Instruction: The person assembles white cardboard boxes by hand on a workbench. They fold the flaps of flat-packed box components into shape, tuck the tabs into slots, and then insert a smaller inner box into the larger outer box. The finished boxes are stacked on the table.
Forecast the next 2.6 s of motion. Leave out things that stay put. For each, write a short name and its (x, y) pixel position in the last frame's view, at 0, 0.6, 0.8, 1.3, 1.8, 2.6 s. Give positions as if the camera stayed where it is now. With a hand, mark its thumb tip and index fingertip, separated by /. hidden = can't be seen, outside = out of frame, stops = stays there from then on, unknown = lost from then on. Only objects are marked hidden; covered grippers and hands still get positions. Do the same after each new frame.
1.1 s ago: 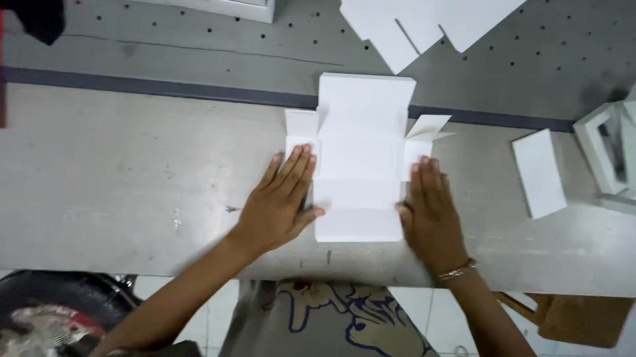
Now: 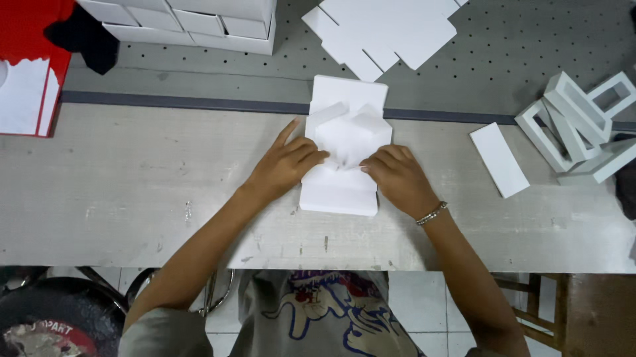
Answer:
white cardboard box blank: (345, 149) (345, 144) (345, 143) (344, 142) (345, 142) (346, 127)
left hand: (317, 159)/(324, 155) (328, 157)/(330, 155) (328, 158)/(327, 155) (325, 156)/(329, 154) (299, 162)/(327, 155) (313, 158)/(325, 135)
right hand: (365, 168)/(364, 167) (356, 159)/(357, 159) (355, 159)/(357, 159) (354, 159)/(352, 156) (368, 226)/(350, 155) (372, 154)/(384, 122)

